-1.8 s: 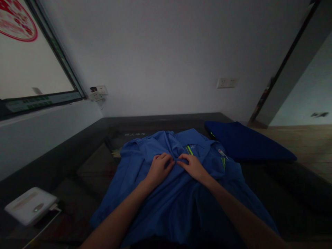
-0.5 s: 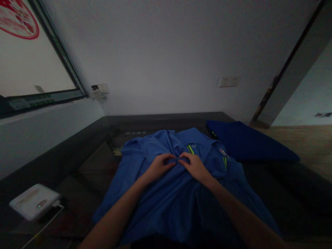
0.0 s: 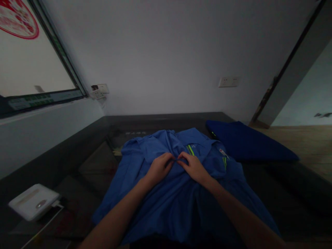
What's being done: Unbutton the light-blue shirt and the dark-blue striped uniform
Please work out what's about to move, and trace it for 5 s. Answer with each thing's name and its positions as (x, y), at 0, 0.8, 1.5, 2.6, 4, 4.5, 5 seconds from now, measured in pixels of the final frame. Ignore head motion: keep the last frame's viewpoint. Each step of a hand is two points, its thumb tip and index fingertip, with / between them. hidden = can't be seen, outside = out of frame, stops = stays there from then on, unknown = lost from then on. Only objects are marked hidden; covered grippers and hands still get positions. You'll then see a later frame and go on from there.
left hand: (172, 162)/(176, 162) (161, 152)/(162, 154) (167, 162)/(167, 157) (169, 160)/(171, 158) (171, 165)/(171, 166) (172, 163)/(173, 157) (173, 166)/(171, 169)
right hand: (178, 161)/(177, 161) (180, 162)/(178, 162) (183, 165)/(184, 165) (172, 167)/(175, 165) (172, 169)/(175, 168) (174, 167)/(176, 164) (173, 167)/(176, 164)

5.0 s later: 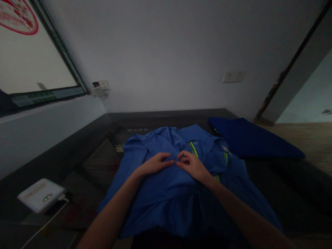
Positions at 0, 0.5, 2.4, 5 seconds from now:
light-blue shirt: (182, 178) (182, 180) (181, 142) (105, 145)
left hand: (175, 163)/(173, 165) (173, 156)/(175, 157) (161, 46)/(162, 62) (116, 138)/(102, 131)
right hand: (175, 163)/(178, 161) (180, 173)/(180, 171) (209, 142)/(208, 142) (201, 149)/(198, 150)

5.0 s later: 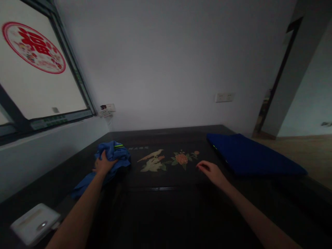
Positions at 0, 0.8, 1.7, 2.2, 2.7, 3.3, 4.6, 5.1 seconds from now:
dark-blue striped uniform: (250, 156) (251, 154) (202, 165) (186, 178) (187, 176) (174, 156) (185, 177) (172, 177)
left hand: (117, 157)/(105, 151) (128, 160)/(127, 150) (156, 168)/(157, 161) (154, 164)/(149, 153) (162, 156)/(164, 149) (186, 166)/(194, 163) (172, 155)/(175, 156) unknown
right hand: (199, 166)/(197, 168) (235, 163)/(232, 157) (191, 182)/(185, 176) (184, 224)/(176, 200) (194, 206)/(191, 199) (189, 156)/(188, 156) (209, 167)/(202, 162) (252, 177)/(246, 174)

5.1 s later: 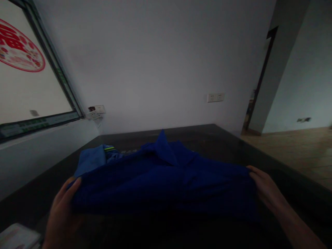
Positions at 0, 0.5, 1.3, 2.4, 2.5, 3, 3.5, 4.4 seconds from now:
dark-blue striped uniform: (169, 180) (174, 199) (180, 194) (180, 191) (181, 192) (182, 185) (186, 180) (188, 187)
right hand: (246, 174)/(239, 171) (227, 166)/(222, 161) (193, 162)/(189, 160) (197, 159)/(192, 154) (192, 169)/(187, 163) (193, 164)/(191, 158) (194, 171)/(195, 163) (187, 242)/(184, 215)

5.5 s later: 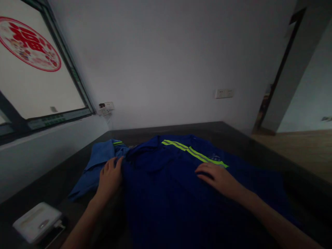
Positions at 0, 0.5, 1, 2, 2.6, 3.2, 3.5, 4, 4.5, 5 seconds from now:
dark-blue striped uniform: (189, 187) (191, 184) (194, 187) (192, 189) (195, 189) (196, 195) stops
left hand: (120, 169)/(125, 159) (169, 206)/(173, 187) (164, 169)/(167, 159) (164, 183)/(170, 173) (195, 159)/(196, 156) (197, 164)/(197, 165) (198, 164)/(197, 167) (195, 161)/(193, 166) stops
right hand: (198, 176)/(194, 173) (196, 158)/(195, 152) (213, 162)/(213, 157) (211, 156)/(209, 154) (198, 155)/(200, 155) (199, 162)/(199, 159) (199, 165)/(198, 162) (199, 161)/(198, 159) (199, 161)/(197, 159) (198, 162)/(196, 161)

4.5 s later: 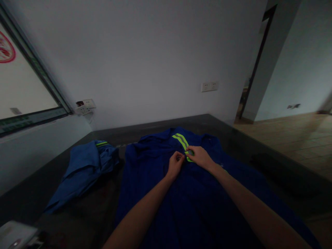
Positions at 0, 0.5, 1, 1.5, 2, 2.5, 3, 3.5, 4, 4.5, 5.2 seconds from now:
left hand: (185, 156)/(184, 158) (185, 155)/(183, 158) (185, 154)/(184, 157) (185, 155)/(184, 157) (185, 156)/(184, 152) (170, 156)/(173, 154) (173, 159)/(173, 157) (173, 158)/(174, 157) (175, 161)/(176, 159) (176, 160)/(176, 160) (176, 160)/(176, 163)
right hand: (187, 154)/(185, 151) (185, 154)/(184, 154) (185, 154)/(184, 155) (185, 156)/(183, 156) (185, 156)/(183, 155) (198, 141)/(195, 140) (204, 142)/(201, 142) (181, 158)/(181, 155) (180, 160)/(180, 159) stops

